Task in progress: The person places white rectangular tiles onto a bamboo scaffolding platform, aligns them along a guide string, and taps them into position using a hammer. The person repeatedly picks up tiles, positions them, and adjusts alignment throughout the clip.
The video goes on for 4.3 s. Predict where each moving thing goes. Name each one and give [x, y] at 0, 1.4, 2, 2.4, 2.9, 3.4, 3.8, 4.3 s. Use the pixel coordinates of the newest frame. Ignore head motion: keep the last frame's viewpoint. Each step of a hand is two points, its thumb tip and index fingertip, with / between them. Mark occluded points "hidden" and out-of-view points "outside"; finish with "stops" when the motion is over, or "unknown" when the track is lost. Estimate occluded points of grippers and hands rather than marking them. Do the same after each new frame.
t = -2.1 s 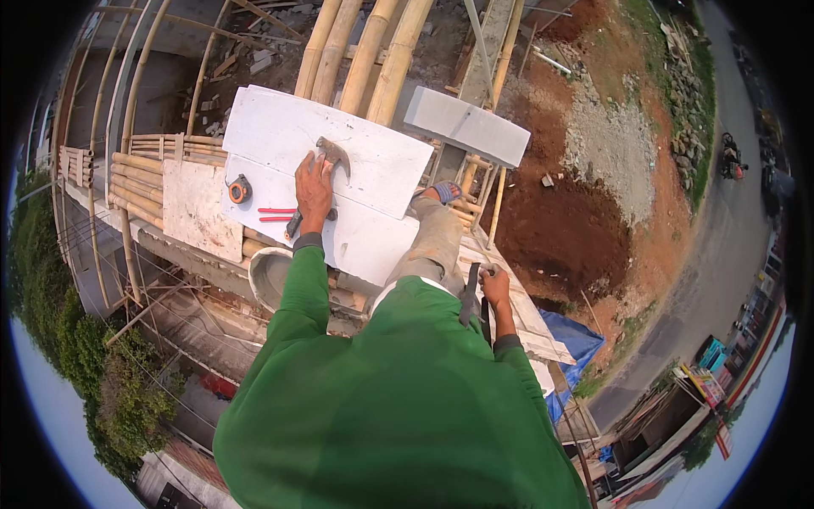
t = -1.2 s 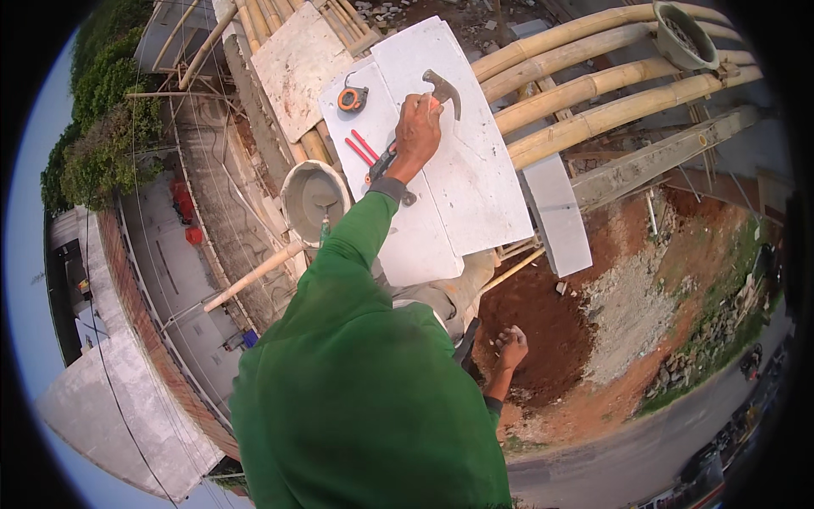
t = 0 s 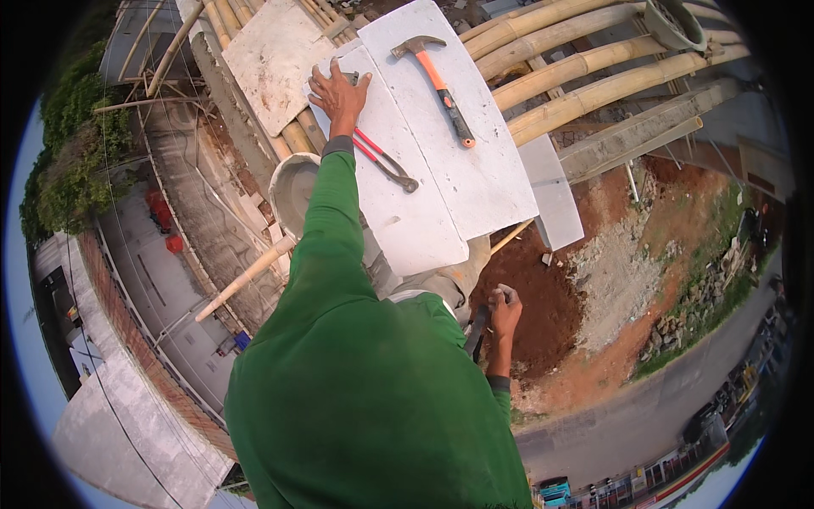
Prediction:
claw hammer with orange and black handle: [441, 92] [406, 157] [396, 199] stops
white rectangular block: [455, 121] [454, 118] [451, 118] [457, 129] [455, 131] [457, 152] [460, 149] [467, 162]
left hand: [367, 75]/[336, 64] [386, 103]/[386, 100] [408, 31]/[381, 13] [420, 37]/[390, 27] [426, 33]/[390, 29] [354, 38]/[376, 36] [426, 138]/[468, 84] [433, 153]/[481, 144]
right hand: [499, 290]/[499, 286] [507, 214]/[503, 215] [495, 210]/[497, 205] [493, 230]/[497, 223] [492, 232]/[497, 226] [513, 258]/[548, 248] [507, 251]/[543, 244] [502, 273]/[531, 270]

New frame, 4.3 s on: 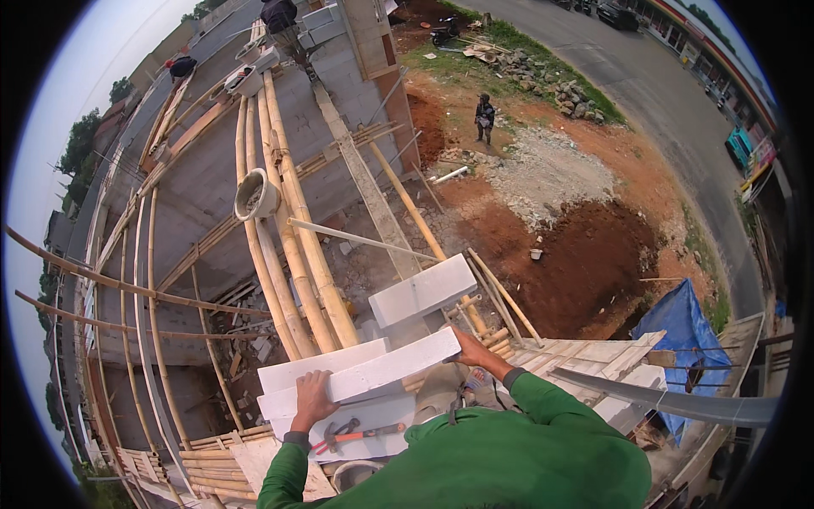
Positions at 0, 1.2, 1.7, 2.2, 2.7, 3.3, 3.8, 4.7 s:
white rectangular block: [360, 378] [530, 395] [647, 392] hidden hidden hidden [643, 469] [628, 429]
left hand: [336, 403]/[330, 375] [510, 381]/[543, 382] [612, 323]/[629, 292] [521, 319]/[519, 312] [449, 336]/[444, 331] [411, 364]/[407, 359] [408, 381]/[414, 377] [416, 418]/[414, 405]
right hand: [443, 358]/[443, 331] [503, 410]/[546, 382] [588, 455]/[631, 457] unknown

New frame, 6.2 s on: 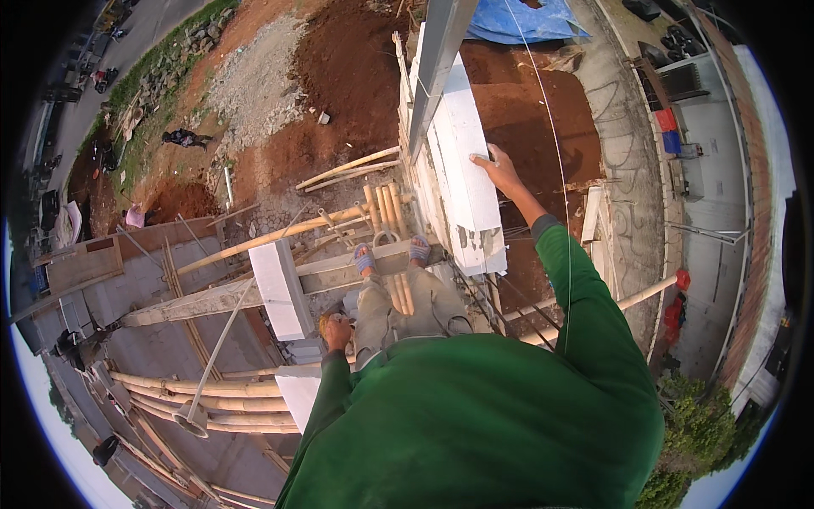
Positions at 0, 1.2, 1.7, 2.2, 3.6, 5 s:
white rectangular block: [463, 140] [442, 118] [446, 123] [458, 127] [454, 123] [441, 133]
left hand: [348, 318]/[339, 319] [461, 173]/[452, 176] [464, 170]/[457, 180] [476, 152]/[443, 149] [480, 143]/[455, 141] [424, 31]/[418, 31]
right hand: [471, 157]/[486, 146] [456, 162]/[468, 140] [563, 92]/[575, 91] [444, 376]/[450, 356] [476, 226]/[504, 190] [458, 231]/[489, 197]

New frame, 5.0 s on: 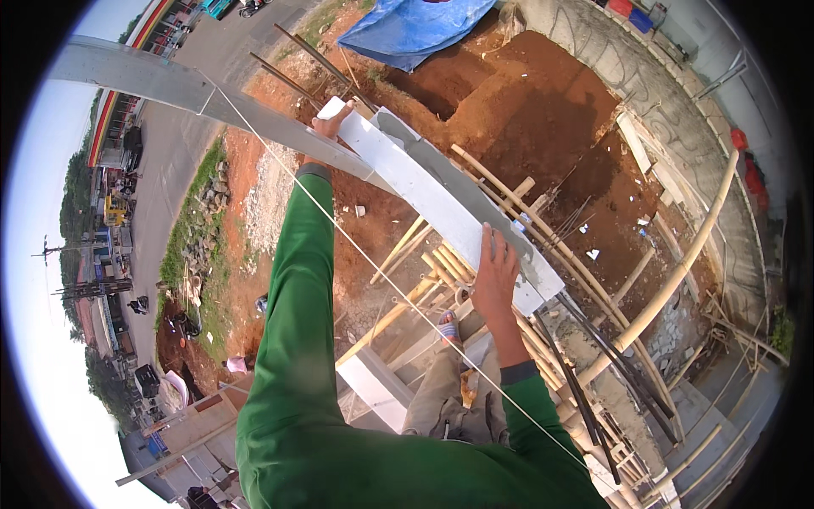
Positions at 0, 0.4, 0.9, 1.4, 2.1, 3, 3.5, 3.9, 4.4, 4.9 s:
claw hammer with orange and black handle: hidden hidden hidden hidden hidden hidden [479, 492] [472, 481] [480, 492] [525, 459]
white rectangular block: [417, 188] [431, 178] [437, 179] [446, 186] [443, 183] [434, 179] stops
left hand: [336, 107]/[337, 108] [349, 101]/[345, 101] [349, 91]/[343, 94] [352, 91]/[347, 92] [345, 109]/[344, 110] [439, 302]/[439, 300] [467, 206]/[459, 206] [454, 188]/[443, 198] [455, 218]/[455, 221] [481, 227]/[475, 237]
right hand: [485, 277]/[491, 226] [490, 270]/[496, 216] [496, 267]/[499, 209] [493, 262]/[509, 215] [503, 261]/[516, 236] [532, 381]/[539, 377] [513, 441]/[527, 437] [490, 469]/[488, 479] [483, 477]/[474, 481] [512, 464]/[525, 463]

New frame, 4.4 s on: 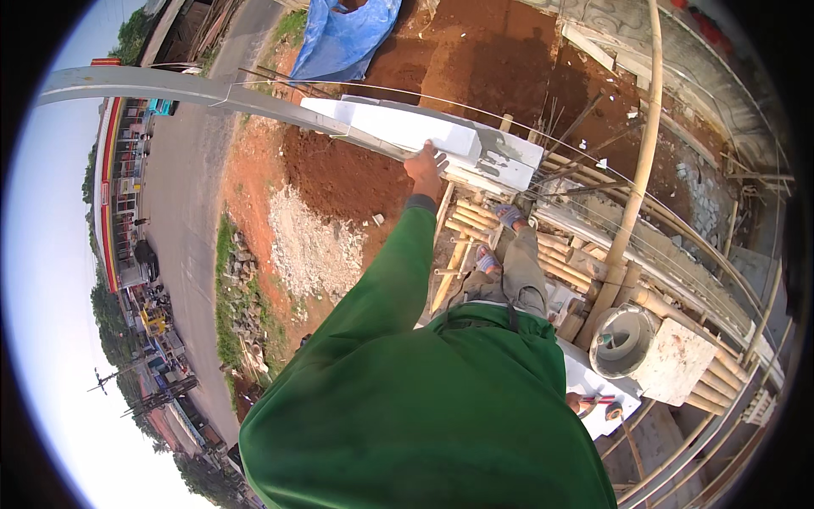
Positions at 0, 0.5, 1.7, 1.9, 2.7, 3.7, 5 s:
claw hammer with orange and black handle: [579, 403] [595, 325] [362, 89] [370, 83] [397, 107] [539, 240] [568, 399]
left hand: [428, 141]/[431, 147] [450, 138]/[452, 150] [437, 113]/[430, 137] [439, 112]/[433, 136] [438, 116]/[433, 138] [480, 229]/[477, 237] [445, 254]/[443, 250]
right hand: [576, 388]/[570, 397] [589, 341]/[603, 337] [362, 89]/[374, 88] [359, 85]/[370, 78] [408, 106]/[424, 102] [544, 242]/[554, 242] [557, 395]/[554, 402]

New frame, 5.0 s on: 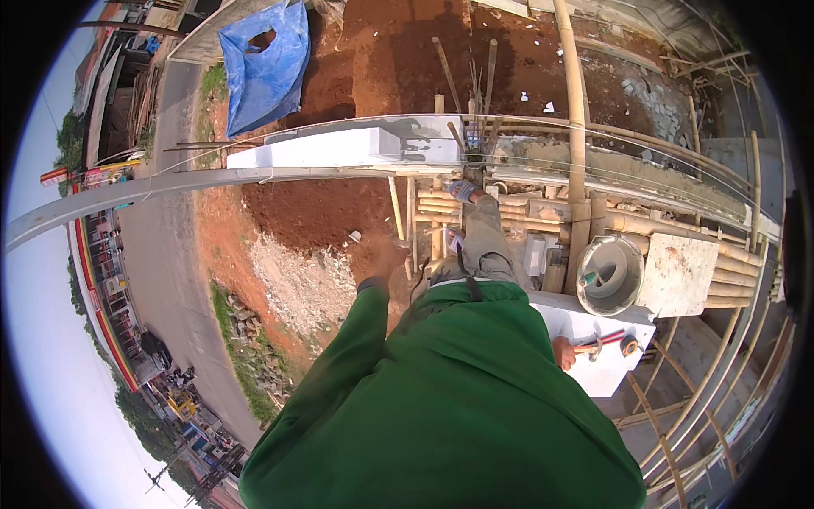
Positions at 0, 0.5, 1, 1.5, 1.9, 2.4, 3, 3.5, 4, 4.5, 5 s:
white rectangular block: [598, 384] [598, 384] [598, 384] [559, 377] [569, 338] [555, 367] [562, 373] [572, 341] [513, 393] [410, 341] [428, 290]
left hand: [406, 251]/[404, 248] [423, 304]/[425, 308] [503, 340]/[507, 339] [514, 349]/[519, 347] [573, 361]/[591, 351] [579, 358]/[591, 339] [560, 387]/[587, 365] [578, 386]/[605, 363] [509, 400]/[535, 400] [410, 368]/[428, 363] [440, 293]/[440, 273]
right hand: [566, 348]/[566, 355] [519, 208]/[514, 200] [428, 151]/[421, 148] [401, 232]/[401, 226] [501, 341]/[489, 330] [510, 391]/[504, 377] [497, 366]/[510, 357] [465, 345]/[471, 326] [477, 360]/[453, 377] [423, 338]/[401, 350] [429, 320]/[397, 314]

